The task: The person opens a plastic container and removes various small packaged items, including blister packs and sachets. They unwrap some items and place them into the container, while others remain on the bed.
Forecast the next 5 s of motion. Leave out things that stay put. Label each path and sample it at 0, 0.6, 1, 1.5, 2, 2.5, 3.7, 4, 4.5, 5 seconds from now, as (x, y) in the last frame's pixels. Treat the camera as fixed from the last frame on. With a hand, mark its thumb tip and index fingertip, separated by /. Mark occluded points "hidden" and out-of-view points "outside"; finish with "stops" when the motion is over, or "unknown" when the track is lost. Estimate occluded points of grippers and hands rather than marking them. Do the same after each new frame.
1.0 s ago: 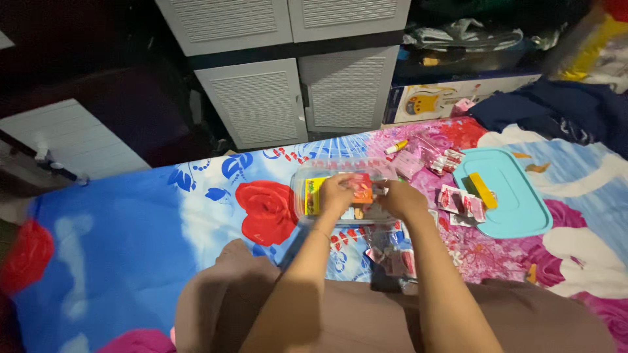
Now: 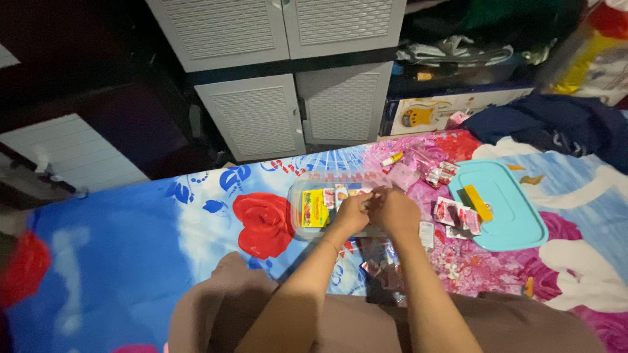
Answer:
pink and silver medicine strip: (457, 216) (457, 216) (441, 218) (408, 172) (383, 174) (352, 175) (358, 196) (359, 197) (348, 212) (329, 215)
small pink plastic bag: (402, 176) (402, 176) (402, 176) (402, 176) (402, 176) (402, 176) (402, 176) (402, 176) (417, 148) (389, 148)
left hand: (366, 211)/(373, 196) (361, 204)/(361, 192) (365, 201)/(366, 190) (397, 191)/(395, 181) (373, 181)/(373, 189) (326, 159)/(335, 160) (324, 164)/(332, 167) (331, 165)/(337, 171) (338, 167)/(345, 169) (334, 147)/(358, 161)
right hand: (369, 207)/(376, 194) (379, 198)/(392, 194) (449, 214)/(449, 207) (420, 162)/(418, 159) (395, 166)/(399, 156) (391, 202)/(391, 199) (377, 190)/(370, 182) (404, 175)/(424, 176) (407, 166)/(414, 163) (416, 155)/(401, 131)

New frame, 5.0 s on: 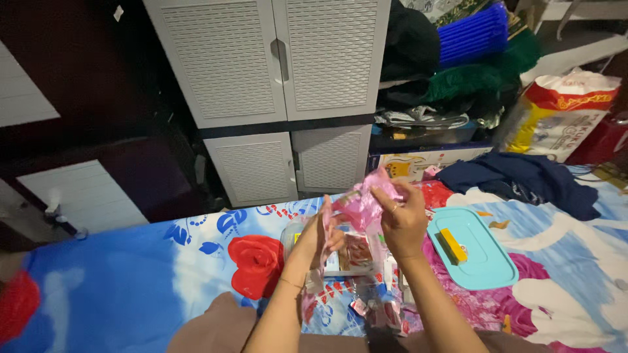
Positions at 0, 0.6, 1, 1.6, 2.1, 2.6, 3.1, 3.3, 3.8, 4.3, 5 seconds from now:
pink and silver medicine strip: (319, 260) (316, 264) (361, 261) (356, 228) (350, 237) (346, 252) (349, 268) (348, 270) (356, 258) (355, 250) (348, 247)
small pink plastic bag: (366, 201) (354, 214) (399, 215) (406, 232) (417, 255) stops
left hand: (321, 201)/(342, 212) (321, 208)/(335, 215) (334, 225)/(333, 222) (337, 221)/(331, 218) (340, 238)/(343, 229) (341, 252)/(342, 239) (350, 261)/(351, 256) (350, 257)/(351, 260) (357, 242)/(357, 243) (356, 232)/(357, 239) (346, 225)/(353, 231)
right hand: (388, 206)/(373, 188) (368, 224)/(369, 207) (405, 229)/(409, 241) (371, 245)/(369, 230) (368, 239)/(358, 233) (385, 247)/(367, 224) (361, 262)/(365, 254) (362, 262)/(359, 256) (363, 243)/(362, 243) (360, 233)/(361, 242) (364, 231)/(360, 221)

